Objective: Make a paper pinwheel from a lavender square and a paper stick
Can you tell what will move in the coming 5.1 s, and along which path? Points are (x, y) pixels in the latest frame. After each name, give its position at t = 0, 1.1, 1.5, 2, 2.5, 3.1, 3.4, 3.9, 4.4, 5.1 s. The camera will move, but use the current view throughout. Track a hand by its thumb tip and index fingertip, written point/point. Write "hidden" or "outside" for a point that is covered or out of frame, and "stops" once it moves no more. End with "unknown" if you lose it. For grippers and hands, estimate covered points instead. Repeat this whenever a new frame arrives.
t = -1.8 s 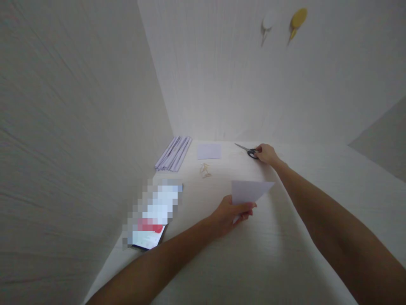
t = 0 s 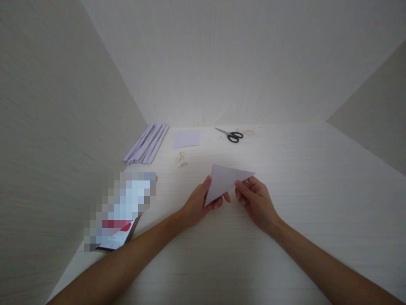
black-handled scissors: (228, 134) (228, 134) (228, 134) (228, 134) (228, 134) (229, 137) (240, 138) (265, 182) (243, 202) (243, 203)
creased lavender paper square: (225, 180) (229, 189) (226, 182) (224, 181) (223, 186) (221, 186) (218, 182) (222, 151) (211, 155) (214, 149)
left hand: (211, 174)/(228, 190) (219, 185)/(221, 187) (215, 179)/(217, 180) (218, 183)/(219, 179) (218, 183)/(218, 182) (216, 183)/(216, 197) (219, 186)/(219, 192) (217, 168)/(213, 171) (219, 166)/(218, 160) (220, 167)/(222, 160)
right hand: (235, 181)/(242, 190) (238, 181)/(234, 182) (240, 178)/(234, 178) (238, 179)/(232, 181) (237, 137)/(236, 138) (233, 142)/(235, 141) (235, 151)/(237, 152) (262, 192)/(254, 197) (242, 212)/(237, 214) (242, 214)/(238, 219)

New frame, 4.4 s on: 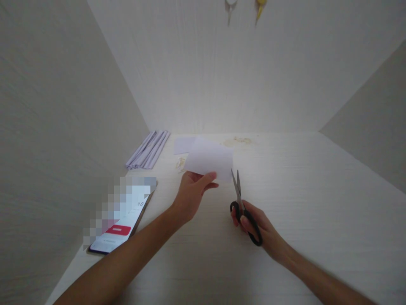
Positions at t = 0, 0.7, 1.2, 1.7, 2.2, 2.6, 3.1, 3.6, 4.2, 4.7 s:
left hand: (218, 172)/(217, 166) (219, 172)/(221, 166) (222, 173)/(221, 169) (221, 175)/(221, 168) (221, 175)/(221, 167) (221, 176)/(221, 167) (221, 176)/(221, 166) (221, 176)/(221, 167) (219, 177)/(218, 165) (210, 163)/(212, 151)
right hand: (239, 216)/(235, 218) (239, 217)/(235, 223) (237, 219)/(237, 225) (238, 219)/(237, 225) (238, 221)/(236, 226) (238, 222)/(236, 226) (237, 222)/(236, 226) (235, 221)/(238, 228) (232, 226)/(238, 231) (231, 225)/(239, 233)

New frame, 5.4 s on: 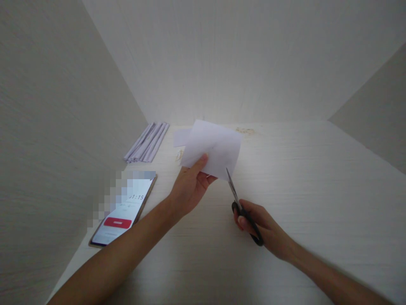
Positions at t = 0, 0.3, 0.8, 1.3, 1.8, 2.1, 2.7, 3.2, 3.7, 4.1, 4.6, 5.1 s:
creased lavender paper square: (212, 150) (212, 149) (213, 149) (212, 149) (212, 149) (213, 149) (219, 157) (222, 159) stops
left hand: (208, 154)/(209, 143) (209, 154)/(210, 143) (209, 153)/(209, 142) (209, 154)/(210, 142) (209, 154)/(208, 141) (209, 154)/(208, 140) (215, 160)/(215, 147) (217, 162)/(218, 150) stops

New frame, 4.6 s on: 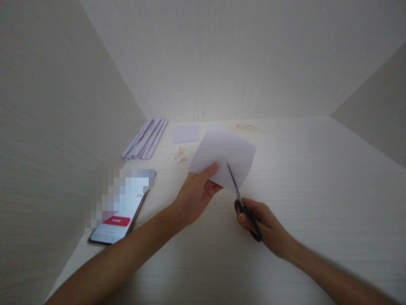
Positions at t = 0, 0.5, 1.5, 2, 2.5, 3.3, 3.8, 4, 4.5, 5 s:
black-handled scissors: (240, 200) (240, 200) (238, 200) (254, 191) (272, 183) (271, 179) (240, 198) stops
creased lavender paper square: (224, 158) (224, 158) (221, 156) (208, 144) (235, 181) (236, 165) (217, 139) (219, 142) stops
left hand: (219, 162)/(220, 149) (220, 162)/(220, 148) (216, 159)/(216, 146) (208, 154)/(204, 140) (230, 184)/(228, 182) (232, 184)/(235, 189) (224, 162)/(226, 161) (225, 164)/(228, 164) stops
right hand: (236, 214)/(246, 223) (236, 213)/(246, 224) (233, 213)/(245, 223) (245, 204)/(247, 210) (246, 193)/(255, 192) (251, 186)/(254, 191) (235, 211)/(238, 219) stops

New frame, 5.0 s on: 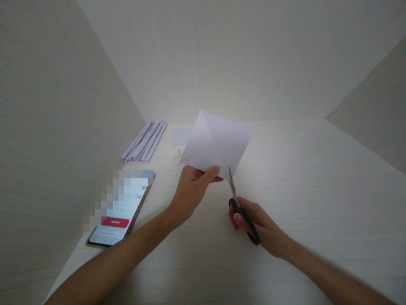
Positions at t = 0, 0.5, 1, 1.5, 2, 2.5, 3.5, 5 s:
creased lavender paper square: (216, 146) (217, 145) (216, 146) (217, 145) (217, 144) (216, 144) (215, 146) (229, 157)
left hand: (222, 165)/(224, 166) (222, 165)/(224, 165) (223, 165)/(224, 166) (224, 167)/(225, 170) (224, 166)/(225, 170) (224, 166)/(224, 171) (222, 166)/(224, 166) (229, 178)/(229, 186)

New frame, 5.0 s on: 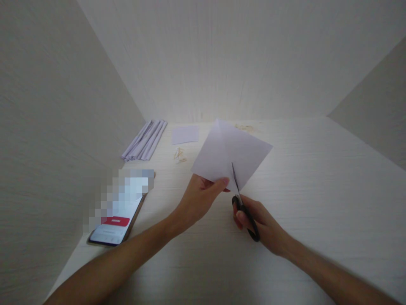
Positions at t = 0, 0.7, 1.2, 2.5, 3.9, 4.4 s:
creased lavender paper square: (230, 156) (229, 157) (228, 157) (199, 133) (221, 142) (221, 142)
left hand: (231, 178)/(231, 185) (231, 179)/(231, 187) (231, 179)/(232, 185) (205, 154)/(201, 150) (204, 151)/(200, 150) (204, 151)/(200, 151)

